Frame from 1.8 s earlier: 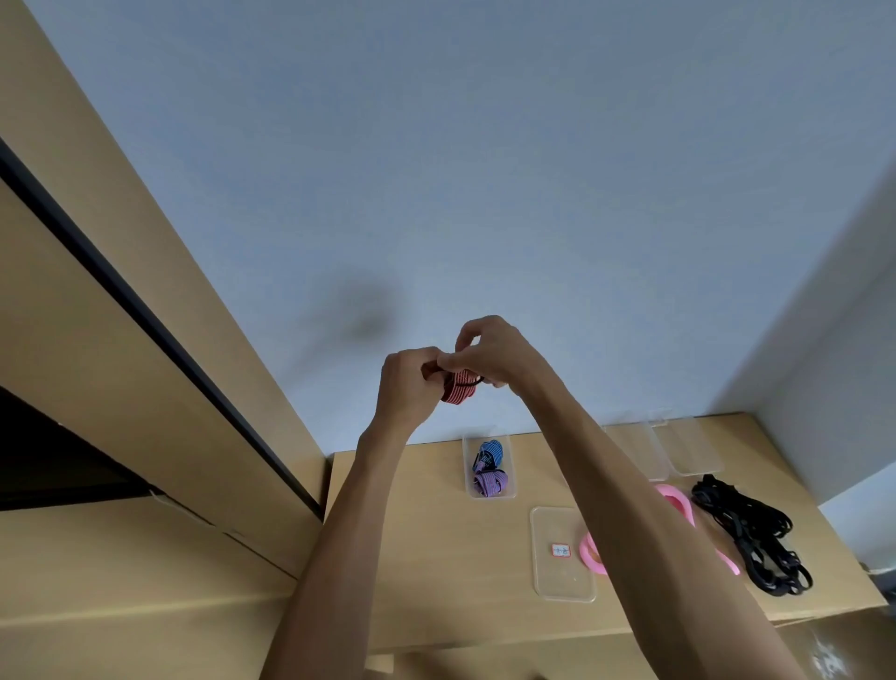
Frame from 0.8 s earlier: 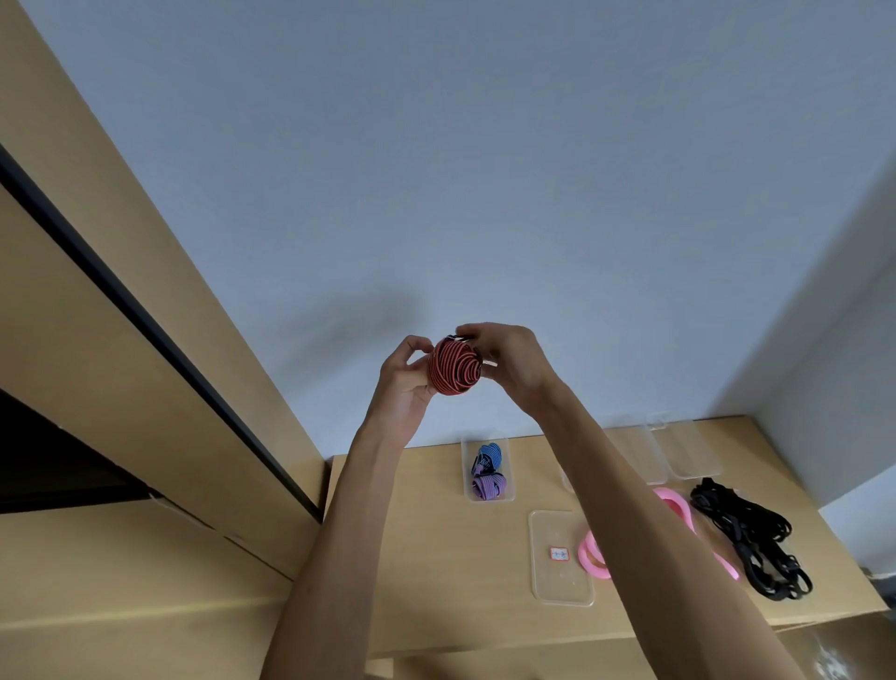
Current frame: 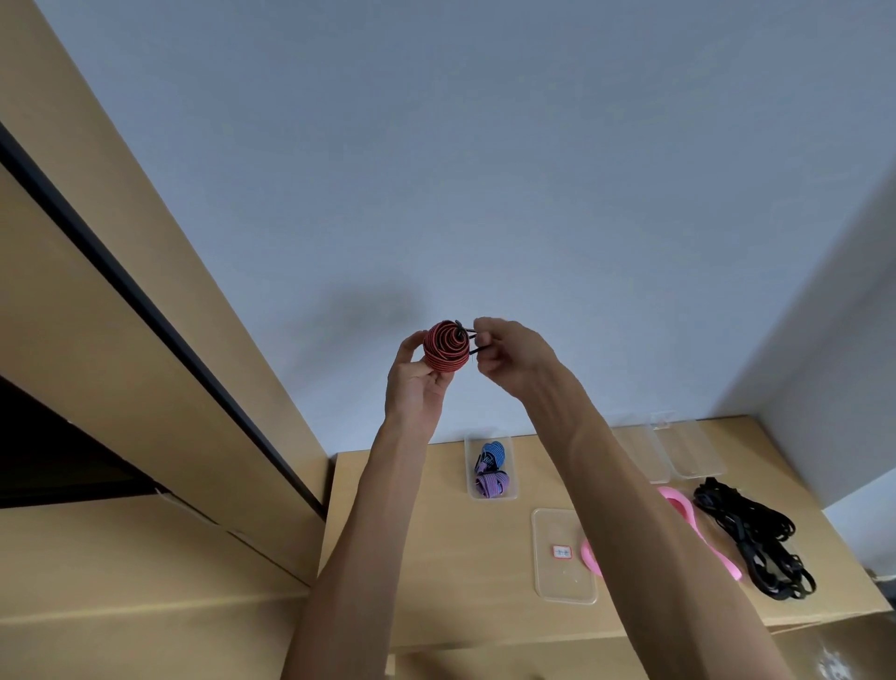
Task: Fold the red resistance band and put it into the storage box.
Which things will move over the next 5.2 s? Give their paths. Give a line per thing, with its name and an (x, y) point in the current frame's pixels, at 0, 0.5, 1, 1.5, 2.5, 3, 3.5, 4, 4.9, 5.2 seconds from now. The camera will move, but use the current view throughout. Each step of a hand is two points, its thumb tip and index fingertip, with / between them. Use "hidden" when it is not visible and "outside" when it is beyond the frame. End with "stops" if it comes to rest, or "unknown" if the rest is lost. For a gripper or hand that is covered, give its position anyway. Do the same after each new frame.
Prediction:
red striped resistance band: (447, 345) (444, 347) (440, 355) (461, 365) (468, 348) (462, 343) (451, 351) (486, 390) (483, 470) (486, 451)
left hand: (447, 365)/(430, 334) (448, 373)/(431, 343) (448, 378)/(441, 352) (450, 375)/(448, 356) (464, 347)/(467, 333) (461, 337)/(464, 327) (442, 343)/(454, 351) (481, 395)/(483, 391) (478, 478)/(472, 474) (483, 462)/(477, 458)
right hand: (475, 335)/(477, 329) (468, 321)/(458, 317) (456, 332)/(438, 332) (482, 356)/(468, 350) (487, 322)/(489, 337) (477, 320)/(484, 335) (473, 356)/(454, 337) (493, 377)/(493, 366) (486, 470)/(487, 468) (491, 457)/(489, 450)

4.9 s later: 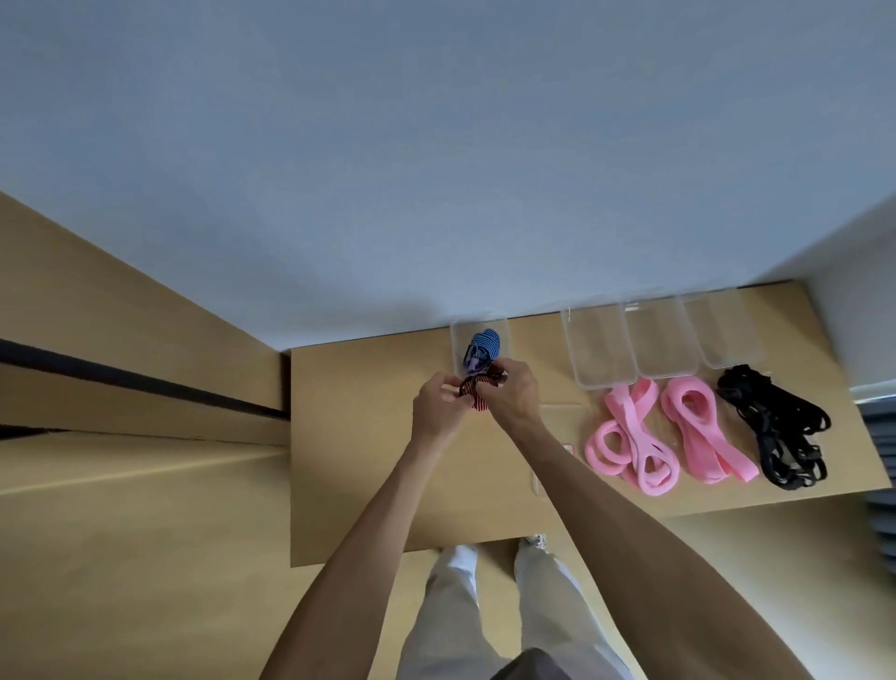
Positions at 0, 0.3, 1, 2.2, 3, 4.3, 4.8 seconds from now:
red striped resistance band: (479, 387) (481, 356) (468, 342) (472, 347) stops
clear plastic lid with label: (559, 449) (559, 449) (559, 449) (559, 449) (559, 449) (537, 402) (487, 358)
left hand: (473, 396)/(465, 390) (477, 370)/(469, 365) (461, 359)/(458, 356) (470, 354)/(469, 343) (471, 347)/(464, 343) (529, 383)/(518, 375) (458, 335)/(464, 345)
right hand: (484, 390)/(484, 384) (488, 364)/(483, 351) (473, 351)/(469, 331) (483, 356)/(486, 340) (499, 354)/(513, 343) (580, 386)/(576, 376) (523, 349)/(520, 337)

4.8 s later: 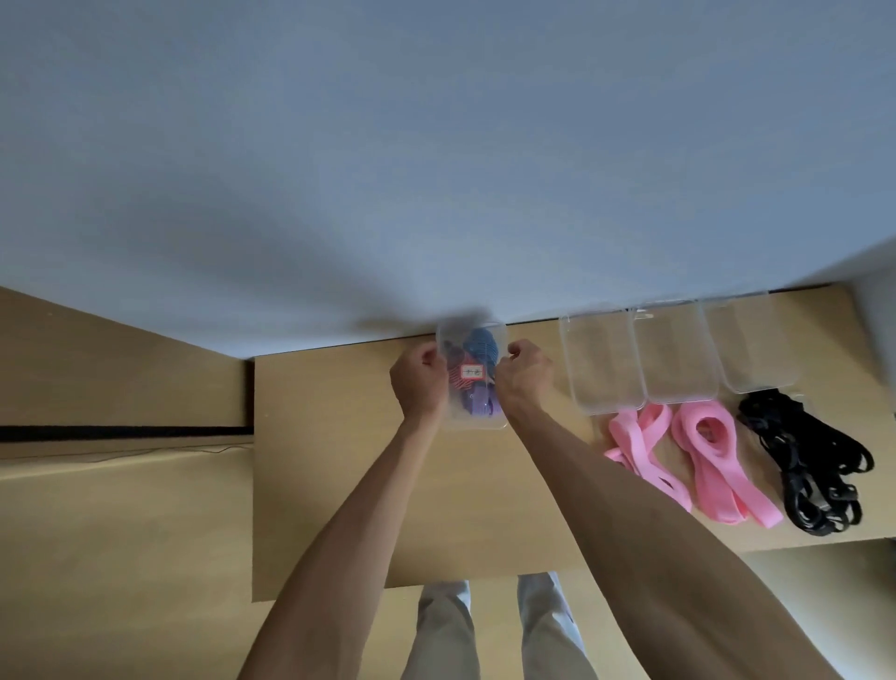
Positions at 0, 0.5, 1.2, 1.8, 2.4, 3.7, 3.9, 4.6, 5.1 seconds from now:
red striped resistance band: (459, 367) (459, 367) (459, 367) (466, 369) (471, 367) (469, 387) (478, 390) (469, 380) (462, 380)
clear plastic lid with label: (472, 373) (470, 368) (477, 370) (515, 399) (512, 409) (519, 416) stops
left hand: (436, 352)/(443, 364) (437, 360)/(439, 351) (422, 355)/(436, 358) (460, 389)/(458, 376) (489, 377)/(478, 370) (464, 403)/(457, 395) (480, 404)/(476, 367) (466, 386)/(459, 394) (447, 401)/(453, 387)
right hand: (512, 367)/(510, 353) (499, 347)/(504, 330) (517, 352)/(516, 343) (543, 391)/(541, 376) (537, 396)/(533, 382) (553, 400)/(547, 386) stops

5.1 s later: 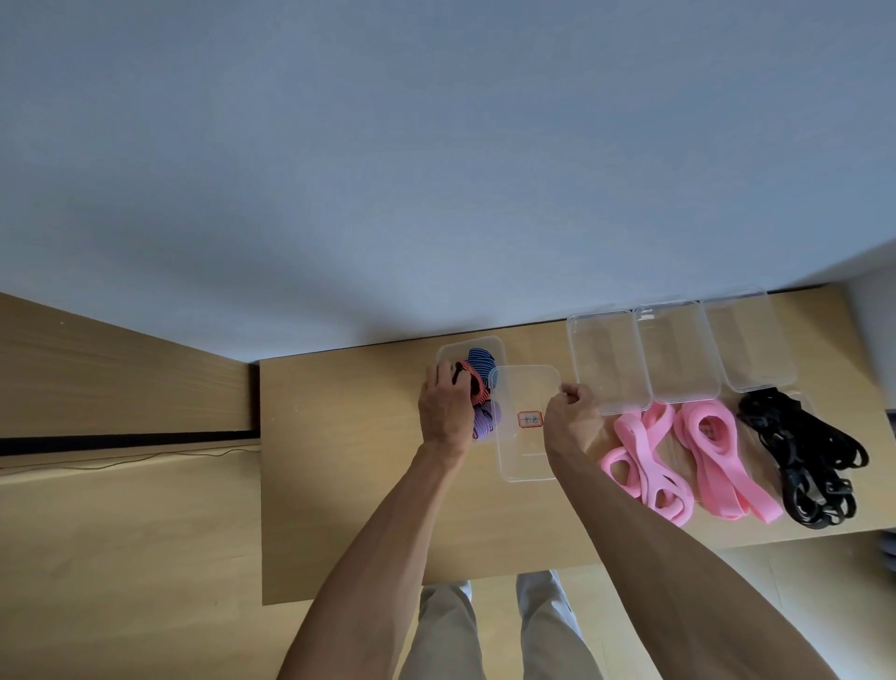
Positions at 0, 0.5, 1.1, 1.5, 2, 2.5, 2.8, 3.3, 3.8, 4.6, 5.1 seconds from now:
clear plastic lid with label: (531, 421) (516, 411) (528, 406) (486, 391) stops
left hand: (457, 404)/(462, 390) (476, 377)/(475, 371) (461, 372)/(467, 374) (450, 387)/(453, 389) (455, 386)/(453, 388) (450, 387)/(453, 393) (450, 416)/(456, 424) (452, 435)/(459, 441) (456, 435)/(459, 436) (449, 405)/(449, 423) (446, 379)/(454, 384)
right hand: (568, 401)/(561, 388) (557, 394)/(550, 383) (563, 384)/(555, 372) (521, 364)/(514, 356) (525, 364)/(517, 350) (521, 384)/(518, 375) (529, 405)/(523, 396) (528, 426)/(521, 418) (529, 434)/(525, 439) (523, 397)/(518, 393) (523, 381)/(516, 374)

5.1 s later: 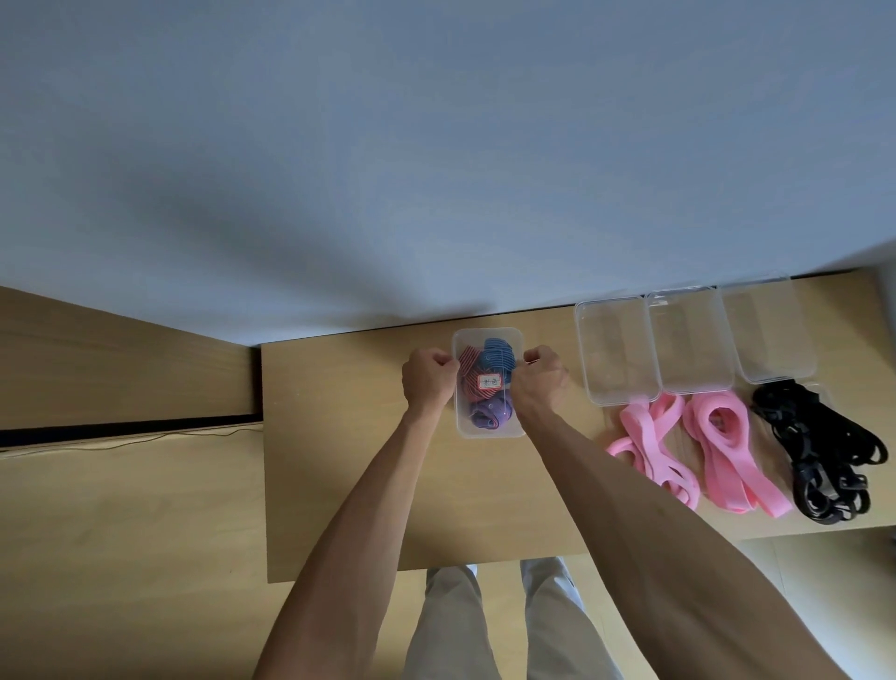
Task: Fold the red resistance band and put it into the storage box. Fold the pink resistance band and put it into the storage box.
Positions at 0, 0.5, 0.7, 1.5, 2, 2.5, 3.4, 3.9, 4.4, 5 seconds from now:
clear plastic lid with label: (490, 381) (488, 379) (489, 378) (482, 389) (482, 361) (503, 374) stops
clear plastic storage box: (490, 386) (488, 383) (490, 383) (481, 393) (481, 365) (506, 383) stops
pink looped resistance band: (648, 425) (648, 425) (648, 425) (648, 425) (648, 425) (648, 425) (663, 437) (668, 450) (704, 474) (728, 381)
left hand: (449, 366)/(457, 371) (452, 332)/(456, 342) (456, 331)/(457, 343) (468, 349)/(452, 345) (483, 382)/(468, 357) (566, 416)/(575, 406) (668, 473)/(668, 482) (670, 486)/(669, 466) (747, 517)/(753, 501) (772, 410)/(810, 414)
right hand: (528, 369)/(521, 362) (520, 337)/(516, 341) (520, 325)/(517, 336) (514, 348)/(516, 342) (509, 365)/(511, 342) (636, 416)/(624, 397) (686, 485)/(700, 468) (700, 495)/(698, 476) (727, 455)/(721, 464) (807, 377)/(807, 379)

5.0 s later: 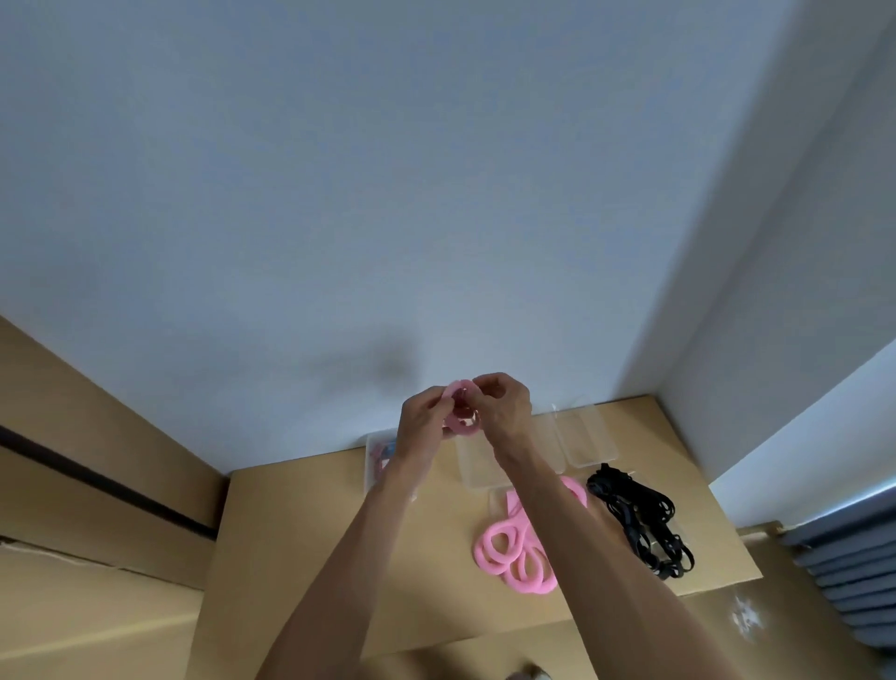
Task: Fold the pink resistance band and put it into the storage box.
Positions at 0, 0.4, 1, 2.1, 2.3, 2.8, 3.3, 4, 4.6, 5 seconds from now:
pink looped resistance band: (462, 407) (426, 375) (440, 361) (426, 352) (433, 353) (427, 339) (434, 335) (421, 333) (420, 346) (428, 359)
left hand: (454, 401)/(469, 401) (427, 361)/(438, 369) (418, 364)/(429, 354) (404, 347)/(393, 337) (409, 349)/(392, 338) (412, 334)/(410, 332) (422, 343)/(421, 335) (411, 343)/(415, 337) (415, 350)/(397, 334) (429, 349)/(426, 330)
right hand: (465, 386)/(470, 389) (421, 359)/(415, 374) (469, 353)/(458, 364) (438, 344)/(440, 351) (449, 346)/(462, 339) (424, 322)/(434, 335) (424, 338)/(431, 334) (418, 344)/(420, 341) (424, 338)/(431, 337) (438, 351)/(435, 346)

